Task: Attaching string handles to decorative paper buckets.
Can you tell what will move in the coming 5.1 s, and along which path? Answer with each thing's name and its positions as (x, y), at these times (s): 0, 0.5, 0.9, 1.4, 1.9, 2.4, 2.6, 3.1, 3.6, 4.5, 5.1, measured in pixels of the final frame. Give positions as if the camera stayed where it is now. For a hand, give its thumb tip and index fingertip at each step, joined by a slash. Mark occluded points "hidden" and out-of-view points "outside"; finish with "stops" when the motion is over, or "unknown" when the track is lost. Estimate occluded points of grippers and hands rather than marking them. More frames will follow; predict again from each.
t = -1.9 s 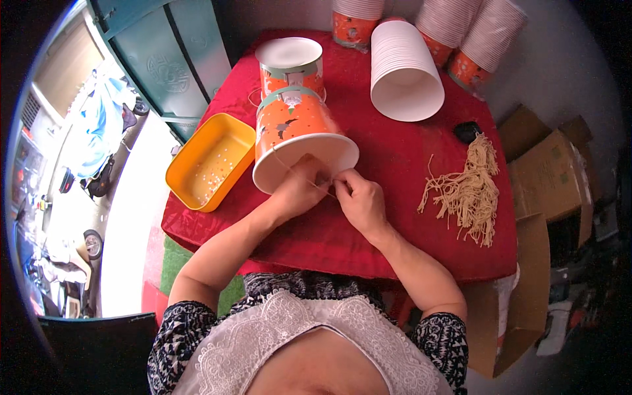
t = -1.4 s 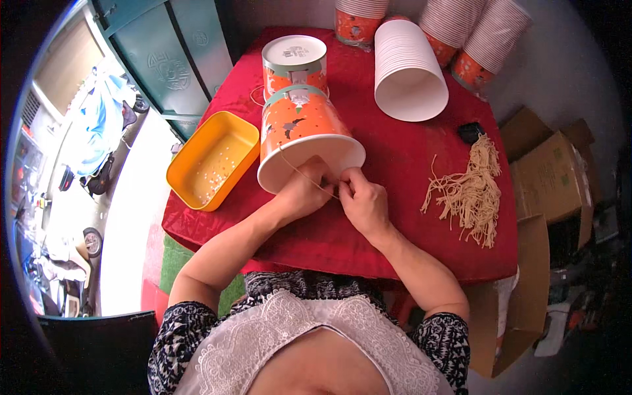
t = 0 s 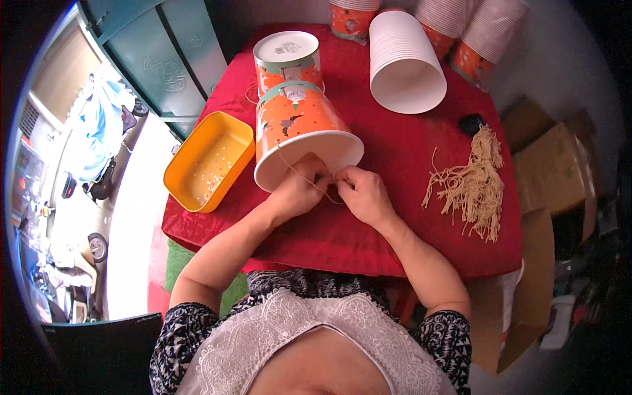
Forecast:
orange patterned paper bucket: (302, 131) (299, 132) (297, 131) (301, 130) (333, 112) (351, 108) (348, 78) (410, 60) (342, 37) (187, 52) (249, 23)
beige string handle: (309, 181) (305, 179) (306, 180) (300, 169) (364, 168) (381, 175) (395, 147) (381, 133) (367, 119) hidden hidden
left hand: (326, 180)/(325, 177) (324, 180)/(322, 177) (319, 178)/(317, 175) (320, 175)/(317, 169) (307, 237)/(300, 233) (339, 128)/(313, 90) (339, 97)/(324, 82) (403, 76)/(374, 57) (332, 53)/(318, 40) (182, 68)/(158, 66) (255, 35)/(213, 31)
right hand: (340, 181)/(340, 178) (340, 182)/(341, 180) (346, 187)/(349, 186) (345, 177)/(352, 182) (380, 141)/(370, 145) (404, 141)/(401, 127) (423, 139)/(432, 119) (397, 126)/(398, 135) (409, 126)/(414, 124) (353, 158)/(355, 139) (371, 173)/(371, 170)

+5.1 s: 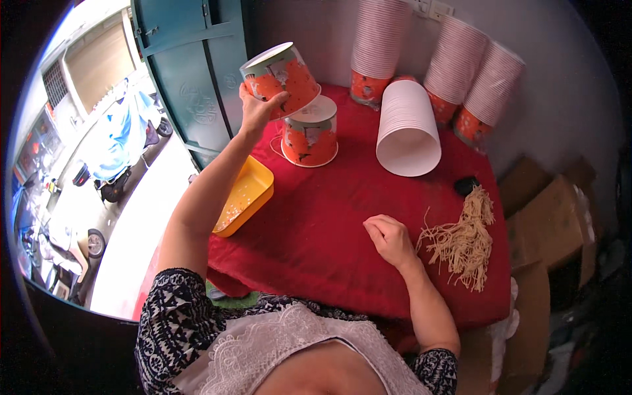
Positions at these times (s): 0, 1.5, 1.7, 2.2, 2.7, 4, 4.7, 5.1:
orange patterned paper bucket: (281, 80) (313, 117) (309, 117) (310, 120) (310, 124) (314, 127) (308, 124) (308, 124)
left hand: (285, 93)/(250, 80) (309, 136)/(278, 100) (304, 138)/(274, 100) (304, 141)/(290, 102) (304, 144)/(290, 106) (331, 133)/(330, 108) (378, 148)/(369, 145) (377, 147)/(374, 145)

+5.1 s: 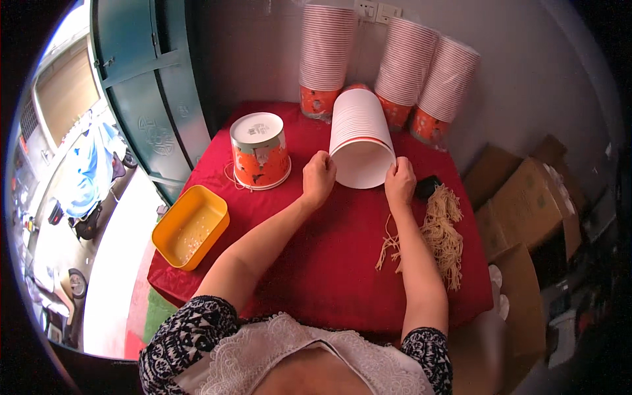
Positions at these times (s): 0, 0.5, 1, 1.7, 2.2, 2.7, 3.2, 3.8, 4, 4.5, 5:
orange patterned paper bucket: (361, 162) (356, 170) (314, 181) (309, 184) (300, 188) (301, 197) (303, 197) (314, 193) (316, 192) (323, 194) (315, 191)
left hand: (330, 162)/(327, 161) (301, 191)/(310, 152) (304, 220)/(272, 162) (296, 230)/(266, 173) (300, 231)/(270, 175) (296, 233)/(290, 183) (305, 238)/(303, 227) (305, 236)/(303, 230) (307, 236)/(303, 229) (307, 235)/(302, 229) (292, 231)/(289, 225)
right hand: (394, 164)/(397, 163) (395, 180)/(387, 185) (361, 194)/(349, 201) (369, 198)/(346, 210) (362, 206)/(360, 199) (328, 224)/(328, 217) (320, 232)/(323, 218) (314, 239)/(318, 223) (313, 241)/(317, 227) (313, 241)/(317, 233) (318, 229)/(321, 224)

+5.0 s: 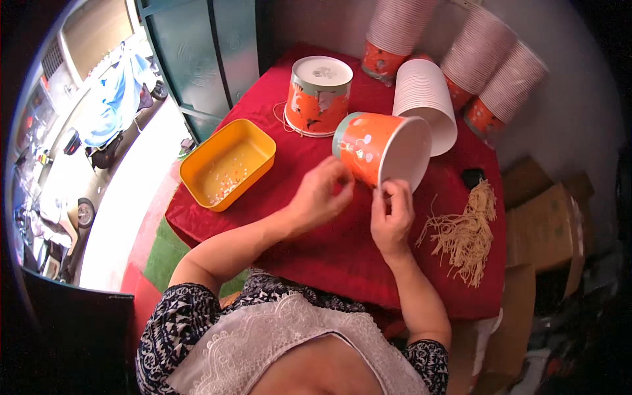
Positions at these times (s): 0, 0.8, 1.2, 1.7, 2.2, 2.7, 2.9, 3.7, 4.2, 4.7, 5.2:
orange patterned paper bucket: (382, 152) (358, 163) (358, 163) (358, 163) (358, 163) (358, 163) (358, 163) (358, 163) (362, 163) stops
beige string handle: hidden hidden (426, 217) (385, 219) (373, 233) (382, 220) (381, 219) (369, 206) (367, 195) (373, 198) (378, 194)
left hand: (349, 187)/(349, 180) (220, 145)/(232, 122) (279, 164)/(291, 147) (331, 209)/(335, 199) (360, 210)/(348, 241) (354, 233)/(347, 232) (349, 234)/(346, 228) (323, 208)/(322, 206) (336, 170)/(347, 154) (365, 189)/(359, 189) (370, 186)/(364, 181)
right hand: (377, 191)/(383, 187) (445, 180)/(442, 176) (431, 205)/(436, 210) (400, 222)/(405, 223) (383, 239)/(389, 238) (364, 240)/(364, 239) (360, 240)/(362, 240) (368, 214)/(377, 221) (371, 201)/(378, 206) (372, 198)/(377, 201) (381, 196)/(387, 193)

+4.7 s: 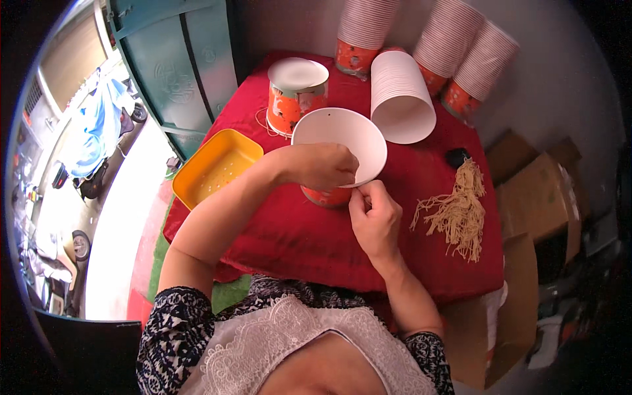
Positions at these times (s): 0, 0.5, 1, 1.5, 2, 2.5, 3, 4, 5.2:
beige string handle: (357, 189) (362, 184) (360, 211) (362, 209) (365, 206) (368, 204) (364, 196) (359, 237) (371, 245)
left hand: (348, 181)/(343, 182) (353, 177)/(347, 174) (349, 192)/(347, 186) (346, 196)/(342, 188) (352, 192)/(350, 187) (352, 187)/(348, 193) (356, 191)/(350, 190) (351, 196)/(348, 195) (348, 200)/(346, 197)
right hand: (356, 189)/(363, 191) (365, 185)/(370, 181) (361, 190)/(366, 192) (358, 197)/(353, 187) (359, 192)/(357, 185) (376, 184)/(369, 178) (371, 194)/(364, 187) (361, 199)/(362, 193) (359, 193)/(358, 185)

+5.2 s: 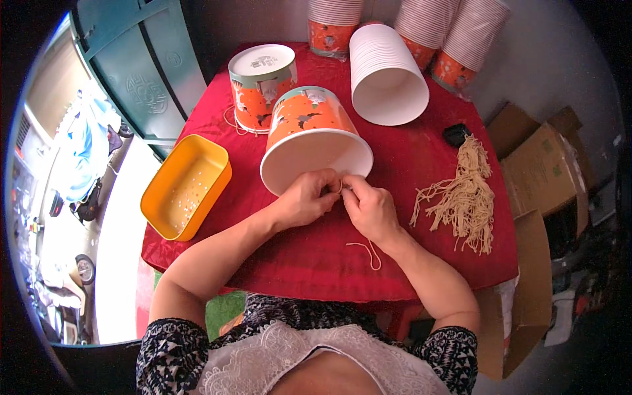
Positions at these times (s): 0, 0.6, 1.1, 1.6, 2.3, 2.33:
beige string handle: (366, 248) (366, 246) (333, 206) (338, 247) stops
left hand: (335, 198)/(332, 196) (336, 186)/(333, 187) (339, 191)/(334, 188) (337, 196)/(335, 190) (334, 191)/(336, 183) (333, 190)/(334, 183)
right hand: (346, 190)/(345, 180) (347, 189)/(349, 187) (329, 234)/(324, 226) (350, 183)/(354, 177) (353, 184)/(348, 172) (353, 184)/(348, 172)

